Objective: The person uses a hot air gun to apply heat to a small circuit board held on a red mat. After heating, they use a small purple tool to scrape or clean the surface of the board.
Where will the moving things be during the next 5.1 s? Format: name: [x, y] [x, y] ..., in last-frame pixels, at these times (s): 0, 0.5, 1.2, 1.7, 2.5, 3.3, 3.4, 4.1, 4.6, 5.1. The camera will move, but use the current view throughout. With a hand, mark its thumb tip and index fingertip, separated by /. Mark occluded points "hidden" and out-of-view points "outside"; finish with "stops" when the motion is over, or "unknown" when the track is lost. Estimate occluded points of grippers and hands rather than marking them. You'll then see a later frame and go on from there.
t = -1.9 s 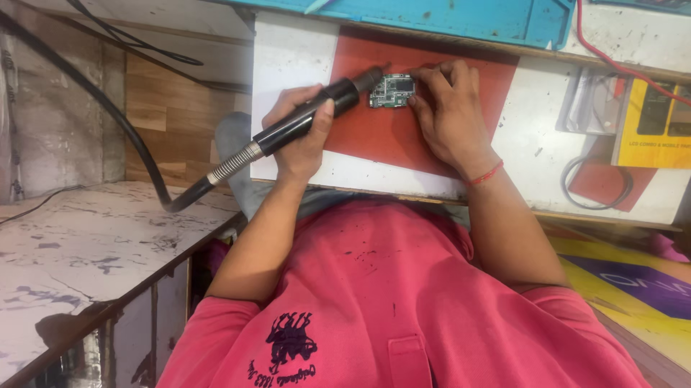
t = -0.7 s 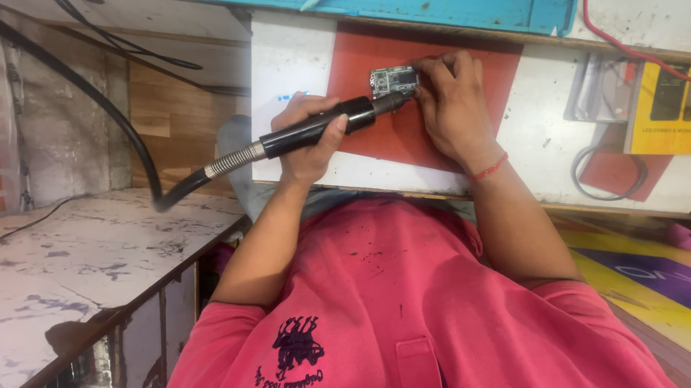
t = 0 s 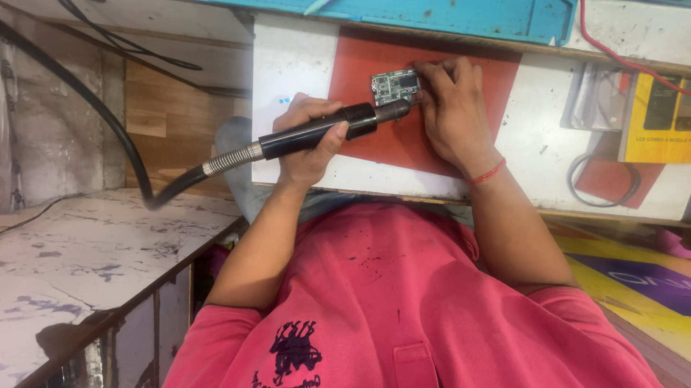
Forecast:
black hot air gun: [318, 131] [316, 126] [304, 125] [304, 126] [309, 120] [310, 127] [311, 137] [302, 133] [301, 123] [292, 119]
left hand: [346, 126]/[338, 107] [341, 117]/[334, 102] [328, 114]/[322, 101] [328, 115]/[322, 102] [331, 107]/[319, 95] [330, 114]/[326, 100] [334, 126]/[333, 112] [326, 121]/[322, 109] [325, 106]/[314, 96] [315, 101]/[307, 89]
right hand: [423, 95]/[418, 64] [412, 267]/[421, 253] outside outside [416, 98]/[416, 68] [420, 93]/[418, 72] [419, 92]/[417, 73] stops

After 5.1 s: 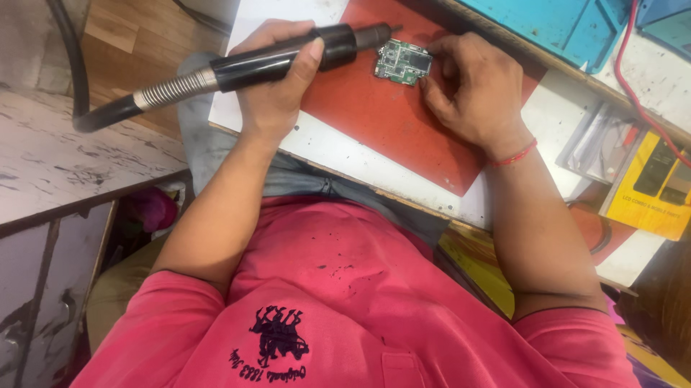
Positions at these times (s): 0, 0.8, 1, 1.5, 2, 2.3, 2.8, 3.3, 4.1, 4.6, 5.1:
black hot air gun: [285, 60] [297, 74] [290, 62] [298, 74] [297, 76] [299, 85] [294, 84] [298, 82] [294, 80] [306, 94] [307, 87]
left hand: [318, 47]/[312, 31] [333, 70]/[329, 49] [324, 52]/[320, 39] [331, 68]/[330, 54] [331, 71]/[327, 59] [331, 79]/[329, 64] [325, 75]/[319, 61] [332, 74]/[323, 57] [326, 74]/[323, 55] [342, 94]/[337, 69] [343, 83]/[337, 60]

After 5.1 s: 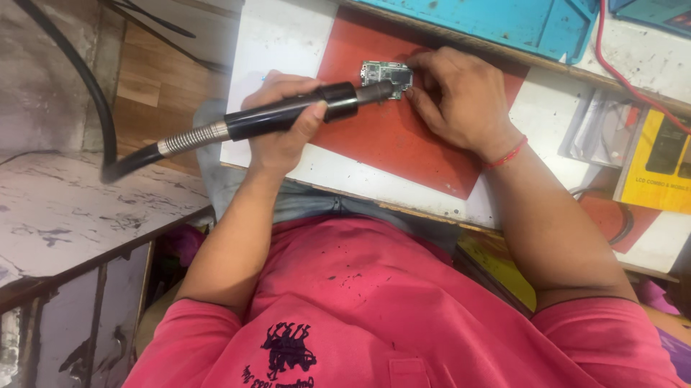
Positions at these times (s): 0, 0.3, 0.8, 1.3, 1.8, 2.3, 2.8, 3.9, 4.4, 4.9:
black hot air gun: [293, 113] [288, 110] [283, 104] [281, 103] [287, 111] [293, 117] [287, 116] [296, 117] [293, 110] [295, 120]
left hand: [325, 105]/[317, 86] [319, 100]/[309, 83] [310, 93]/[301, 77] [309, 91]/[299, 75] [318, 105]/[311, 88] [325, 114]/[319, 94] [317, 109]/[313, 92] [332, 114]/[323, 96] [328, 104]/[319, 84] [331, 118]/[323, 97]
right hand: [410, 91]/[409, 65] [411, 92]/[409, 67] [410, 92]/[409, 66] [408, 92]/[407, 66] [410, 89]/[404, 65] [420, 89]/[414, 61] stops

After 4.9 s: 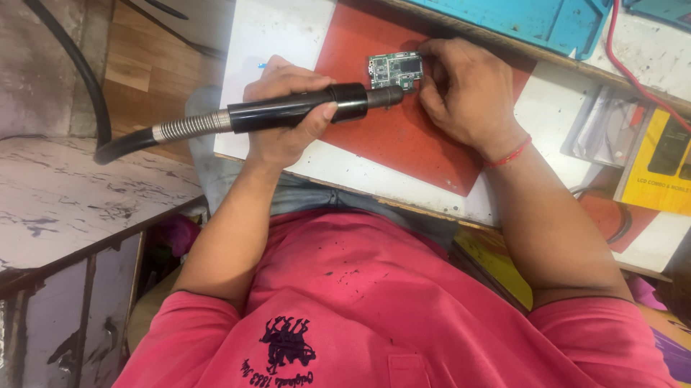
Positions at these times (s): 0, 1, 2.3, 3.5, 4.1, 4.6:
black hot air gun: [298, 110] [302, 113] [294, 101] [297, 105] [288, 92] [287, 88]
left hand: [336, 109]/[328, 87] [339, 113]/[332, 91] [331, 96]/[321, 73] [335, 102]/[324, 75] [321, 82]/[309, 62] [319, 77]/[308, 59]

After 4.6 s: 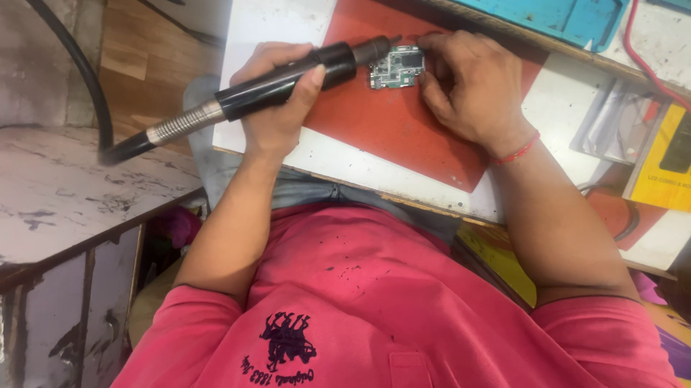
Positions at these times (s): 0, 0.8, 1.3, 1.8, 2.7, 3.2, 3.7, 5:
black hot air gun: [286, 83] [297, 100] [299, 102] [300, 104] [299, 98] [300, 101] [301, 102] [290, 86]
left hand: [319, 71]/[308, 52] [333, 96]/[324, 71] [335, 97]/[327, 74] [338, 99]/[328, 77] [333, 96]/[323, 74] [336, 98]/[328, 75] [337, 102]/[328, 77] [323, 75]/[313, 56]

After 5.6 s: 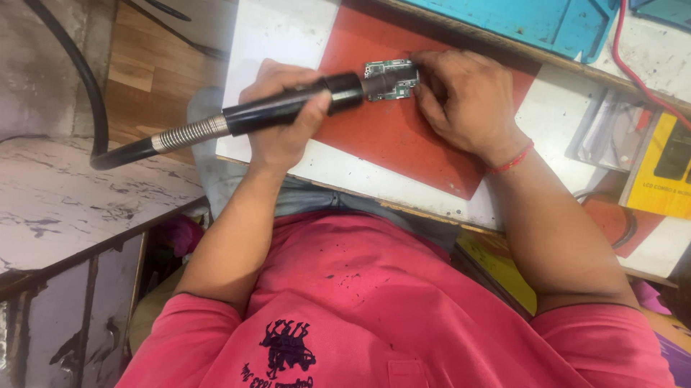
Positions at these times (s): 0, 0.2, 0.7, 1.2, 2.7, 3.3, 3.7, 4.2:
left hand: [329, 98]/[320, 79] [333, 107]/[324, 86] [325, 93]/[314, 77] [323, 85]/[311, 70] [321, 92]/[310, 74] [339, 99]/[327, 77] [339, 110]/[330, 85] [337, 105]/[327, 82]

